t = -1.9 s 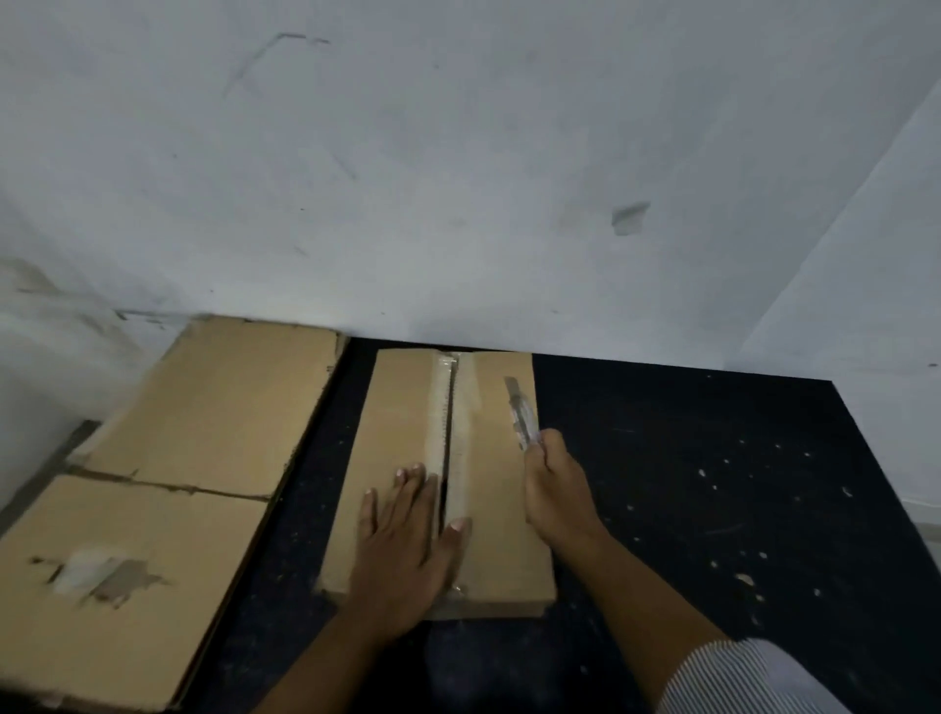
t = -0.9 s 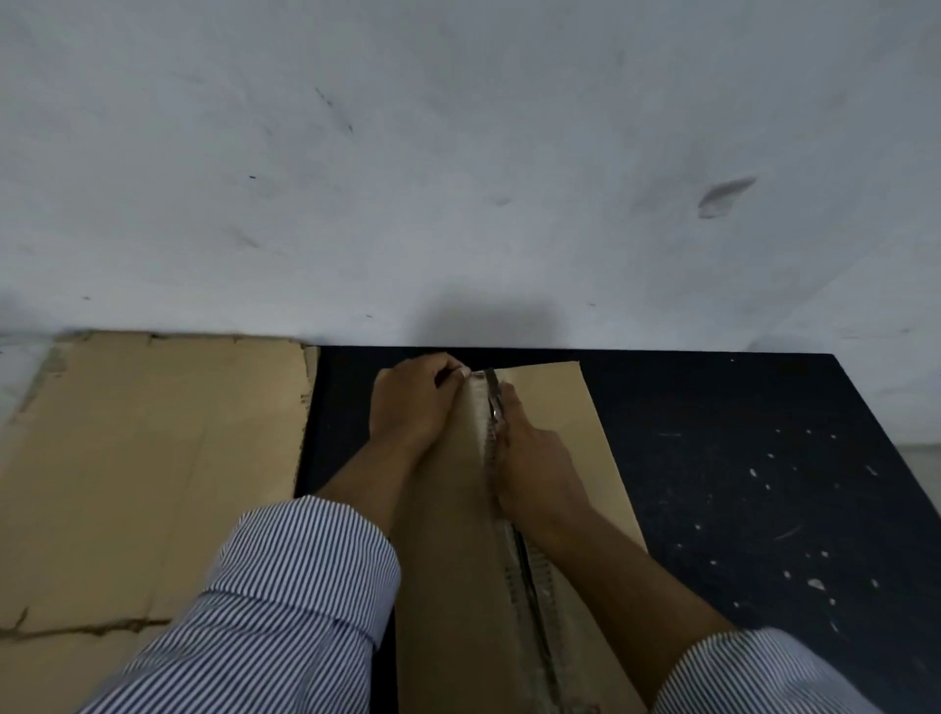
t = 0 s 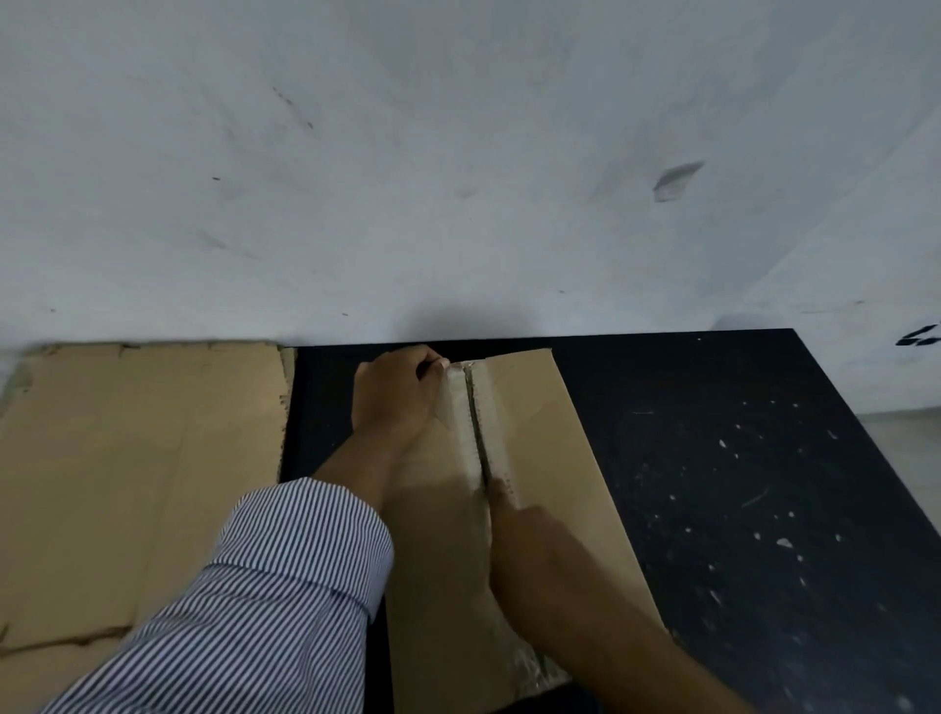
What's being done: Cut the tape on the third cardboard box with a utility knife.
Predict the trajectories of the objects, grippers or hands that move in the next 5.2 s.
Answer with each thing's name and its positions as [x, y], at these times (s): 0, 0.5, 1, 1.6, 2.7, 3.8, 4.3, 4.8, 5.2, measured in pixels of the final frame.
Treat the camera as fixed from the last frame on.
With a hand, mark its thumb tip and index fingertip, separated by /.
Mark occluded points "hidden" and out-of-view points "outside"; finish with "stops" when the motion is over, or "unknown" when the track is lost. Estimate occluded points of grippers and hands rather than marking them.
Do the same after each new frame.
brown cardboard box with red and white interior: [497, 515] [496, 535] [490, 475] [498, 482] [487, 477] [484, 491] [502, 528] [446, 581] [470, 568]
gray and green utility knife: [490, 486] [505, 524] [532, 594] [565, 620] [620, 604] [574, 626] [681, 572] [557, 673] [689, 481]
left hand: [440, 356]/[442, 362] outside/[461, 527] [485, 593]/[428, 460] [528, 600]/[522, 516] [499, 527]/[532, 473] [513, 508]/[528, 483] [509, 586]/[553, 552] [491, 544]/[501, 534] [602, 624]/[526, 503]
right hand: [500, 523]/[493, 479] [534, 548]/[518, 542] [570, 606]/[565, 609] [578, 645]/[557, 572] [622, 621]/[608, 578] [610, 679]/[569, 610] [645, 581]/[668, 588] [520, 658]/[545, 677] [670, 492]/[658, 498]

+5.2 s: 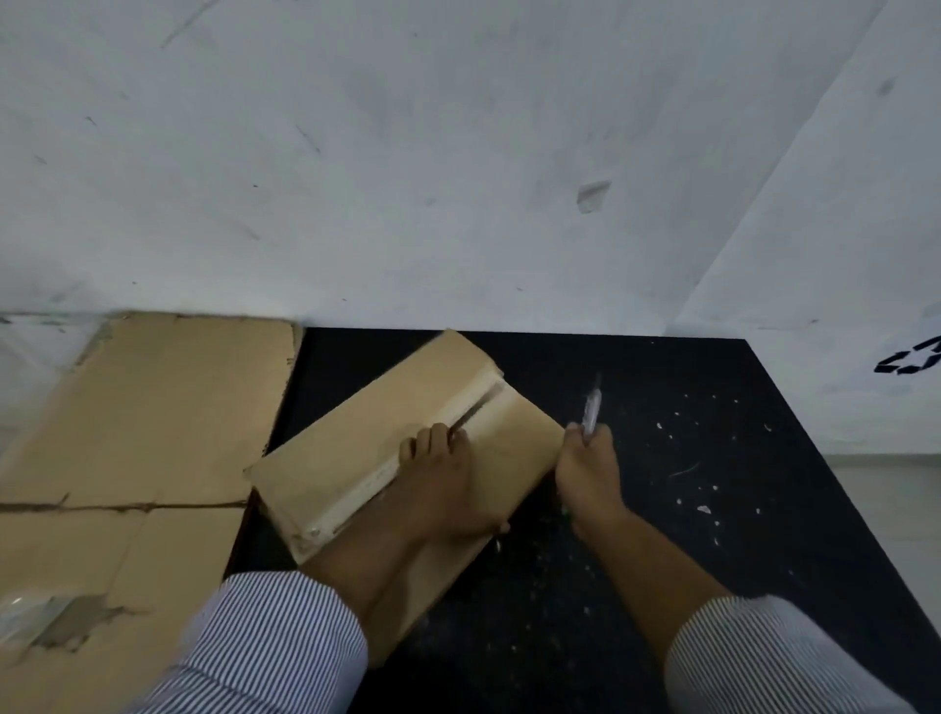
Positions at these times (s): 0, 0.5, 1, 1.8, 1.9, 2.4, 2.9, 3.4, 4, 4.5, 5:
brown cardboard box with red and white interior: [409, 474] [454, 446] [457, 456] [450, 455] [454, 456] [463, 457] [451, 465] [453, 466] [457, 472] [500, 499] [477, 494]
gray and green utility knife: [590, 418] [580, 479] [590, 490] [587, 527] [581, 524] [588, 526] [612, 520] [617, 516] [652, 489] [673, 521] [673, 521]
left hand: [507, 522]/[462, 435] [491, 570]/[514, 439] [546, 556]/[519, 475] [511, 515]/[510, 485] [514, 517]/[513, 487] [527, 513]/[529, 494] [521, 499]/[515, 437] [508, 473]/[525, 432] [525, 492]/[533, 451] [563, 545]/[547, 463] [459, 518]/[433, 454]
right hand: [572, 426]/[567, 435] [555, 489]/[539, 510] [579, 492]/[576, 501] [576, 525]/[578, 554] [567, 519]/[571, 551] [578, 522]/[581, 555] [609, 520]/[612, 545] [623, 517]/[590, 472] [660, 513]/[651, 467] [578, 475]/[564, 431] [557, 505]/[569, 451]

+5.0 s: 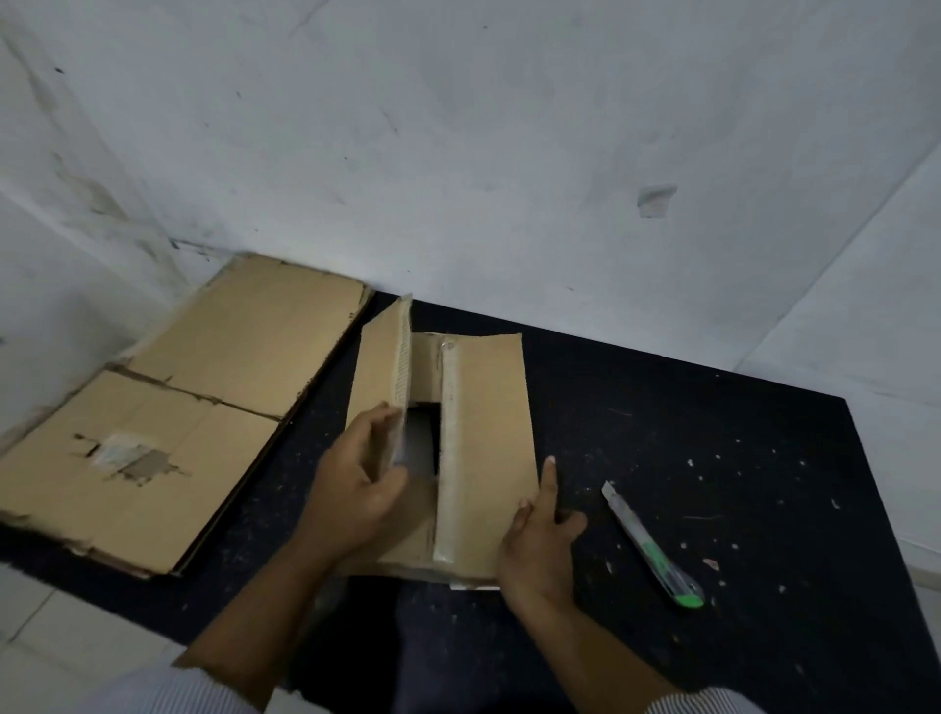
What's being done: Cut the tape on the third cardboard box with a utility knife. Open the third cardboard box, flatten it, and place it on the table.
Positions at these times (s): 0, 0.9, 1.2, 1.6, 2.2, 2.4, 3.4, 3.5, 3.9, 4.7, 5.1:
brown cardboard box with red and white interior: [438, 456] [377, 431] [419, 435] [435, 437] [427, 429] [412, 428] [417, 452] [420, 449] [430, 447] [435, 458] [438, 459]
left hand: [407, 468]/[404, 407] [319, 461]/[323, 403] [359, 427]/[368, 370] [386, 437]/[387, 391] [388, 431]/[384, 430] [368, 397]/[367, 417] [344, 522]/[352, 513] [356, 509]/[356, 505] [398, 403]/[384, 344] [368, 424]/[377, 374] [364, 431]/[374, 373]
right hand: [520, 496]/[547, 448] [437, 433]/[460, 367] [541, 456]/[597, 388] [513, 487]/[575, 460] [524, 465]/[536, 446] [505, 409]/[491, 420] [374, 547]/[375, 531] [382, 540]/[382, 525] [380, 543]/[391, 517] [492, 356]/[504, 320] [500, 358]/[501, 334]

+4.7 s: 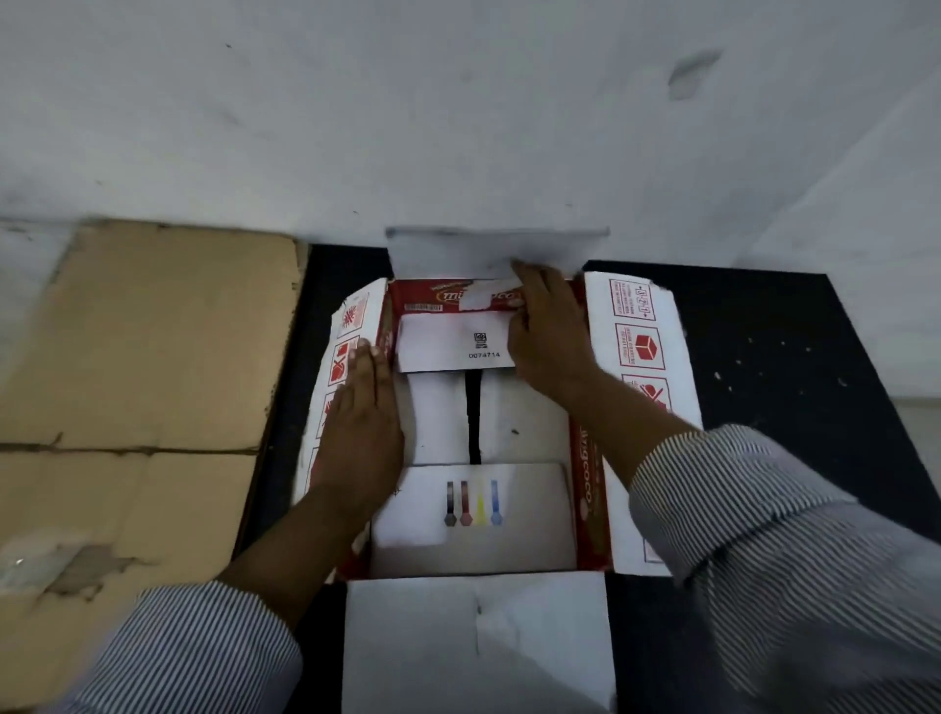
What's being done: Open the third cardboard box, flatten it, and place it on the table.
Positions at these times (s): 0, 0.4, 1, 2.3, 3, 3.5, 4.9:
brown cardboard box with red and white interior: [478, 449] [474, 445] [476, 434] [438, 449] [427, 472] [457, 462] [439, 415]
left hand: [377, 426]/[370, 364] [373, 437]/[367, 363] [377, 439]/[364, 356] [419, 442]/[447, 447] [519, 379]/[385, 282] [426, 297]/[440, 280] [381, 358]/[366, 308]
right hand: [518, 314]/[518, 264] [511, 308]/[502, 277] [566, 319]/[580, 279] [493, 291]/[474, 288] [439, 386]/[517, 310] [612, 323]/[568, 336] [551, 440]/[567, 447]

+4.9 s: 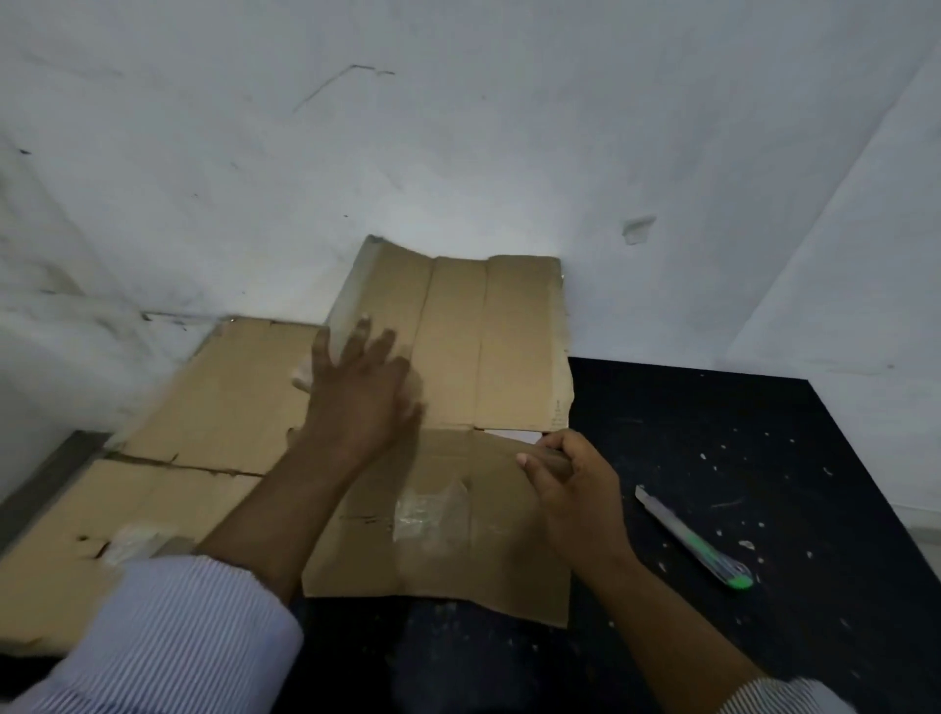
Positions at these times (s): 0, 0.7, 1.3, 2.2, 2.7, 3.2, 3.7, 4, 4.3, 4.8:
brown cardboard box with red and white interior: [445, 430] [470, 521] [471, 530] [468, 525] [472, 521] [476, 513] stops
left hand: [411, 388]/[405, 359] [448, 544]/[439, 490] [456, 560]/[438, 497] [426, 575]/[374, 512] [435, 544]/[374, 480] [439, 454]/[386, 416] [429, 419]/[388, 404] [421, 413]/[385, 382] [423, 411]/[392, 381] [415, 388]/[410, 393]
right hand: [524, 455]/[534, 459] [538, 523]/[541, 530] [526, 560]/[560, 526] [529, 553]/[567, 526] [536, 499]/[575, 480] [541, 446]/[587, 440] [543, 439]/[585, 425] [544, 439]/[582, 424] [544, 440]/[580, 424] [536, 439]/[577, 421]

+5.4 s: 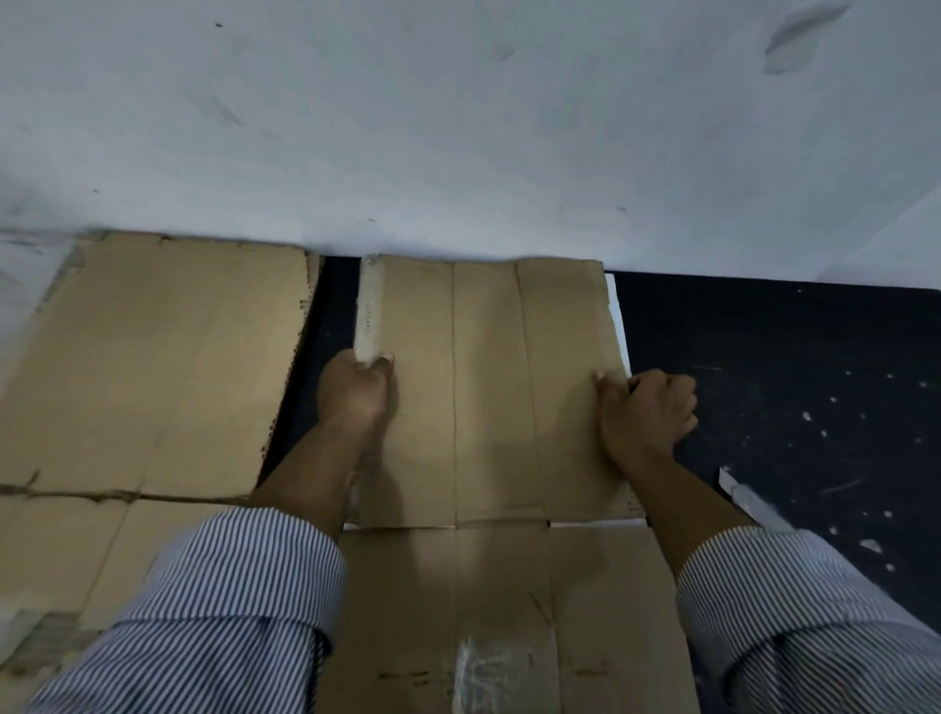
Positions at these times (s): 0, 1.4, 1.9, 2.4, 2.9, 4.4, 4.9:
brown cardboard box with red and white interior: [500, 515] [507, 523] [510, 535] [507, 542] [518, 555] [66, 548] [41, 515]
left hand: [384, 350]/[376, 360] [462, 373]/[364, 334] [448, 503]/[401, 435] [444, 603]/[368, 521] [418, 643]/[336, 606] outside outside
right hand: [605, 375]/[631, 389] [550, 389]/[591, 337] [577, 526]/[599, 465] [589, 618]/[630, 544] [607, 631]/[668, 578] [215, 567]/[226, 538] [205, 558]/[170, 597]

